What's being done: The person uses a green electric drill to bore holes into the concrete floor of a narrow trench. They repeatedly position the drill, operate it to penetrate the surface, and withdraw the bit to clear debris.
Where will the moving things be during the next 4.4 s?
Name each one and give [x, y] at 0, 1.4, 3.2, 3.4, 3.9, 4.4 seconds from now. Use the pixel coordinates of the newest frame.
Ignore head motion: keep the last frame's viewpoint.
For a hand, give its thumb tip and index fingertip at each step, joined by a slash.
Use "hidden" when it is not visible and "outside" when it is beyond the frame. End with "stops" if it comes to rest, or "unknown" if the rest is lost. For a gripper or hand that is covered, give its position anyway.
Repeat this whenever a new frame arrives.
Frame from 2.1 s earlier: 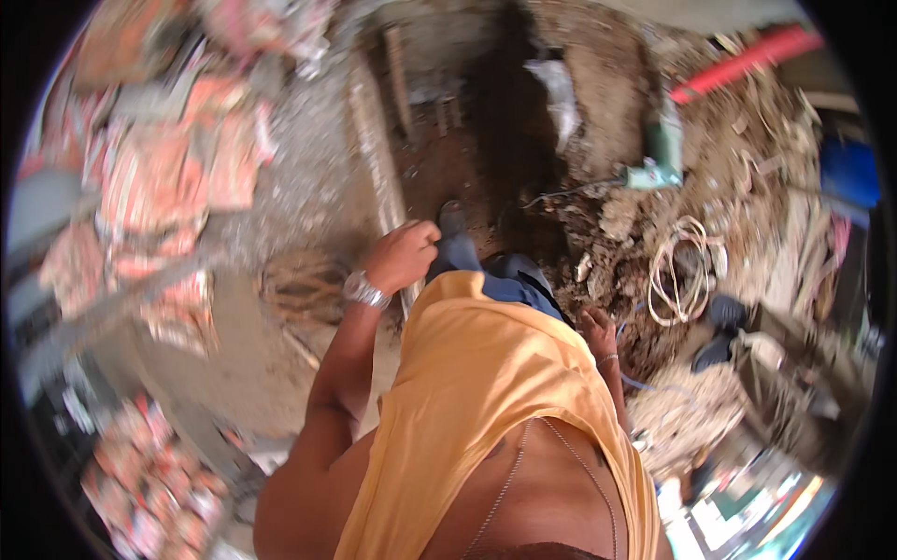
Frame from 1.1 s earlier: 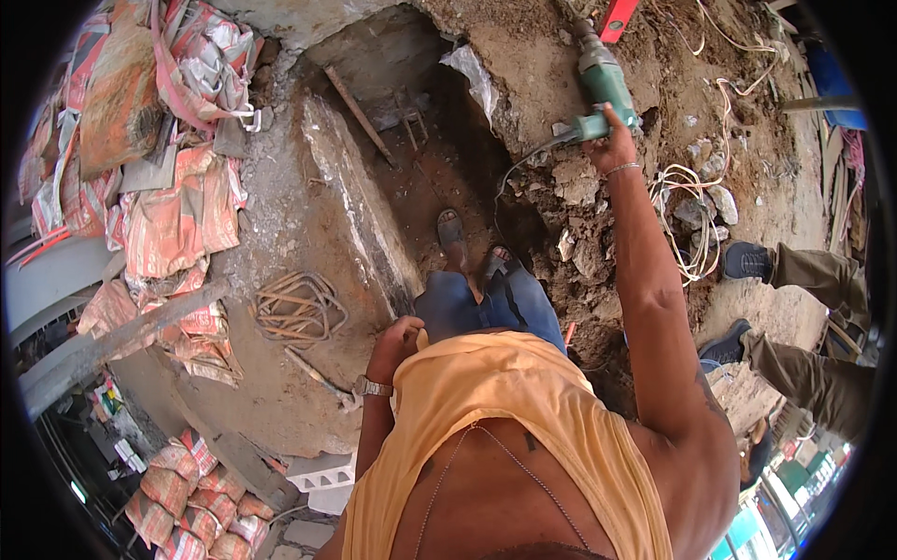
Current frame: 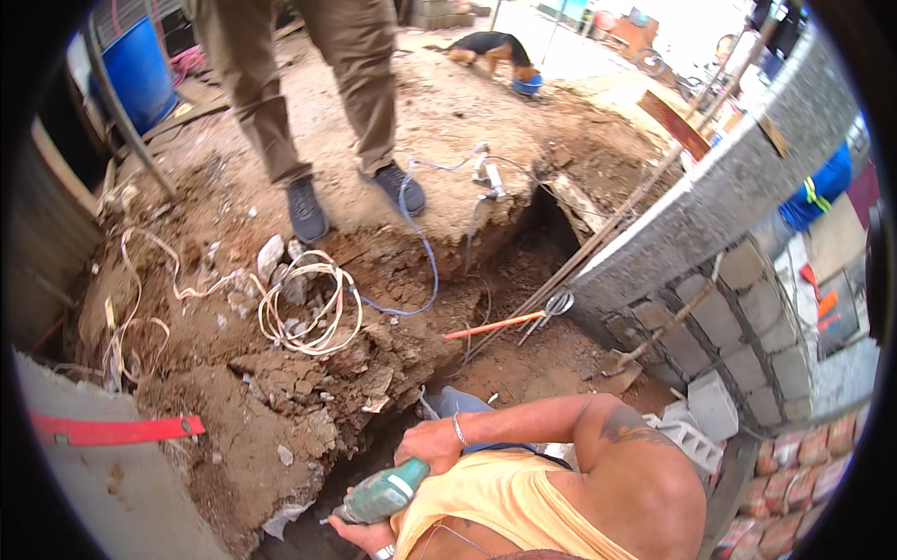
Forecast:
green electric drill: [381, 494] [356, 534] [302, 555] [278, 557] [282, 533] outside
left hand: [327, 513]/[345, 491] [301, 546]/[313, 537] outside/[260, 551] outside/[235, 540] outside/[246, 542] outside/[246, 535]
right hand: [434, 484]/[408, 469] [409, 523]/[383, 503] [385, 527]/[352, 521] [354, 527]/[324, 518] [305, 456]/[274, 415] [345, 533]/[324, 528]

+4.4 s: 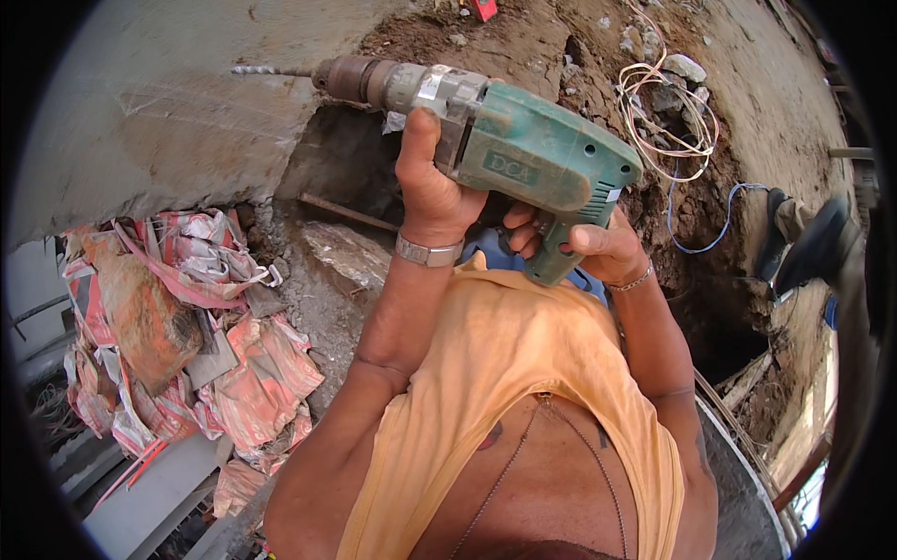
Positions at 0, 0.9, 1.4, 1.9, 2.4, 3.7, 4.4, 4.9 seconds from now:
green electric drill: [505, 137] [523, 153] [514, 154] [484, 178] [506, 244] [470, 233] [453, 229] [463, 232]
left hand: [409, 108]/[472, 74] [439, 117]/[495, 87] [408, 125]/[480, 89] [394, 167]/[442, 132] [431, 244]/[462, 218] [437, 221]/[449, 219] [419, 216]/[430, 209] [430, 218]/[439, 211]
right hand: [579, 235]/[526, 192] [562, 267]/[547, 234] [562, 266]/[539, 231] [556, 258]/[522, 235] [565, 294]/[541, 277] [501, 250]/[493, 236] [483, 238]/[468, 223] [489, 245]/[477, 232]

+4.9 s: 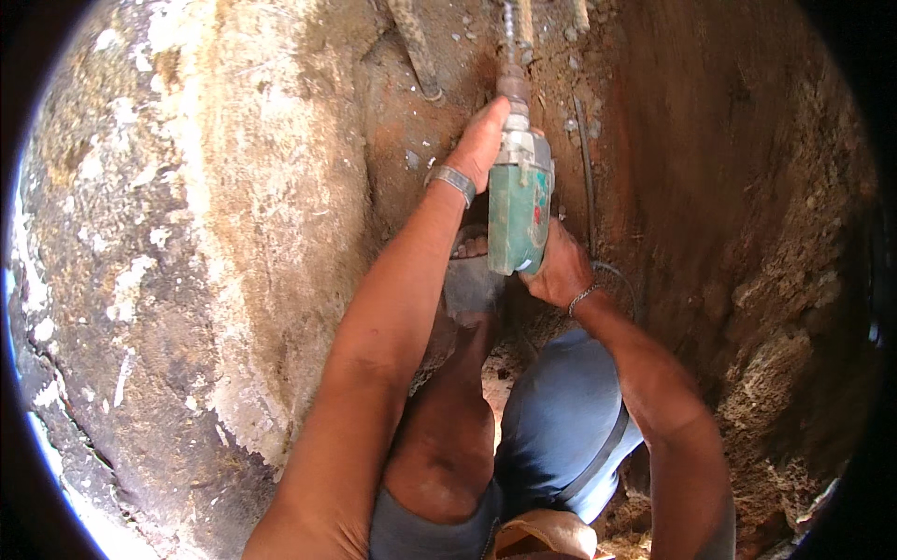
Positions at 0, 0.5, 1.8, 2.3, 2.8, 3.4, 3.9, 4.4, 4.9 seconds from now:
green electric drill: [520, 193] [519, 196] [515, 200] [513, 203] [514, 202] [513, 185] [515, 176] [522, 180] [524, 175]
left hand: [501, 97]/[529, 110] [519, 125]/[513, 123] [512, 125]/[503, 129] [514, 126]/[508, 133] [518, 123]/[510, 125] [523, 92]/[520, 106] [522, 85]/[519, 101] [521, 88]/[522, 102] [541, 121]/[533, 118]
right hand: [525, 267]/[538, 222] [529, 280]/[535, 223] outside outside [579, 67]/[583, 63] [531, 248]/[522, 216] [520, 243]/[538, 209] [530, 247]/[543, 213] [528, 242]/[545, 212]

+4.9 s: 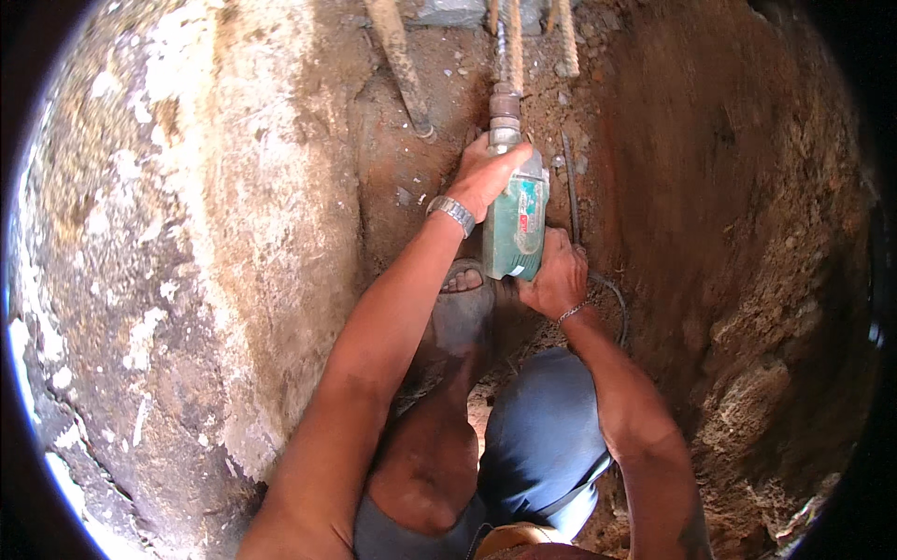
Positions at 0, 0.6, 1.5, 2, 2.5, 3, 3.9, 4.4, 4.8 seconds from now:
left hand: [530, 148]/[523, 145] [552, 172]/[517, 156] [544, 176]/[528, 162] [542, 174]/[524, 161] [545, 173]/[534, 161] [546, 162]/[536, 153] [533, 174]/[519, 156] stops
right hand: [523, 268]/[539, 238] [550, 273]/[560, 238] [545, 264]/[554, 243] [546, 272]/[556, 249] [500, 329]/[511, 340] [520, 301]/[531, 301] [541, 273]/[550, 224] [525, 265]/[541, 225] [528, 264]/[543, 241]

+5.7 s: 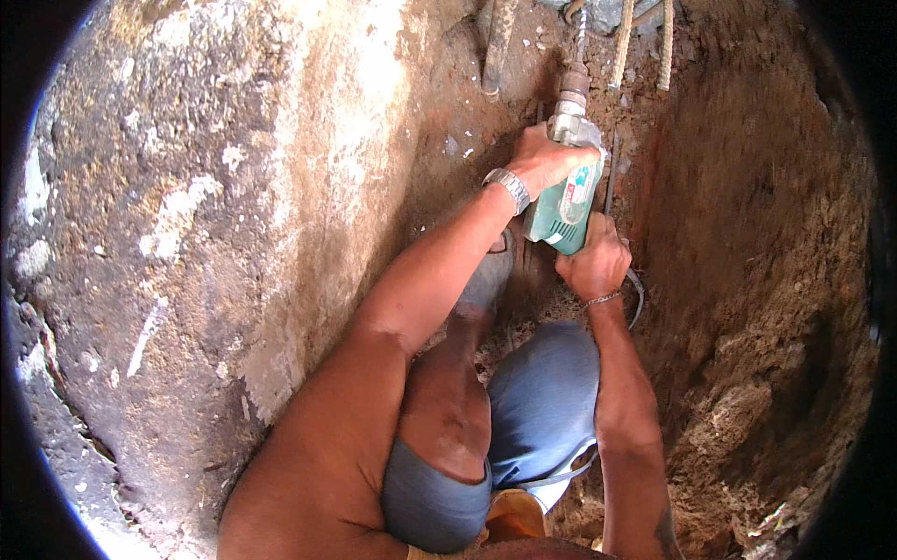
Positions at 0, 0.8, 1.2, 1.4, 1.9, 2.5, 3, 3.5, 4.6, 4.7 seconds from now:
green electric drill: [569, 185] [576, 183] [599, 182] [592, 176] [585, 174] [550, 171] [548, 173] [550, 180] [545, 219] [545, 226]
left hand: [595, 156]/[587, 147] [606, 146]/[585, 142] [605, 137]/[594, 117] [580, 159]/[557, 108] [532, 245]/[537, 210] [500, 239]/[500, 200] [514, 250]/[503, 197] [507, 241]/[507, 199] [573, 211]/[542, 162] [571, 219]/[542, 171]
right hand: [569, 248]/[587, 227] [562, 238]/[581, 223] [549, 245]/[561, 220] [546, 226]/[563, 200] [563, 220]/[568, 200] [523, 158]/[542, 163] [528, 162]/[550, 156] [534, 174]/[569, 168] outside outside

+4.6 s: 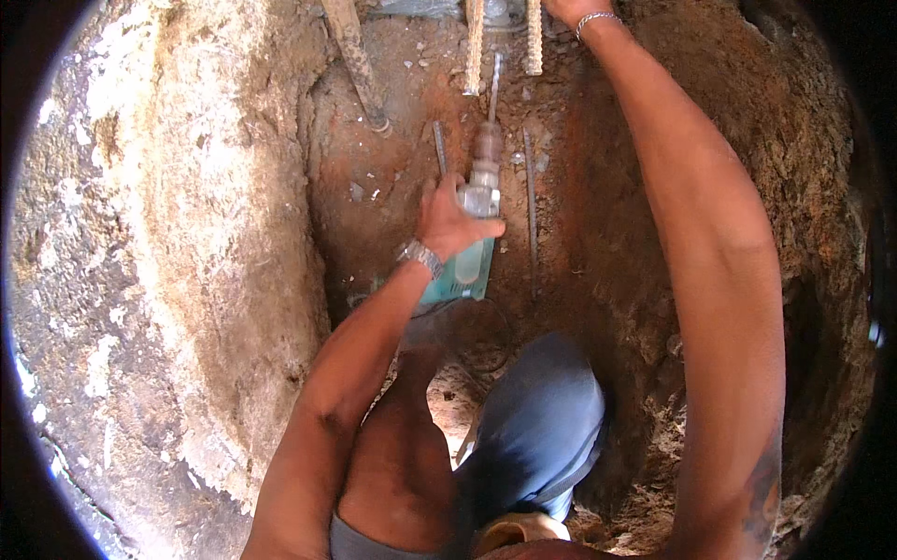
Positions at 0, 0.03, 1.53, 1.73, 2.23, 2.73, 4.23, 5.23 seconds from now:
green electric drill: [471, 241] [472, 248] [473, 251] [476, 249] [475, 247] [474, 250] [439, 202] [443, 199]
left hand: [497, 226]/[457, 183] [497, 235]/[459, 192] [496, 241]/[460, 197] [499, 241]/[462, 197] [488, 259]/[447, 212] [445, 305]/[436, 268] [412, 262]/[393, 223] [423, 259]/[404, 235]
right hand: outside outside outside outside [482, 164]/[523, 158] [458, 198]/[493, 201] [419, 163]/[445, 172] [417, 161]/[443, 165]

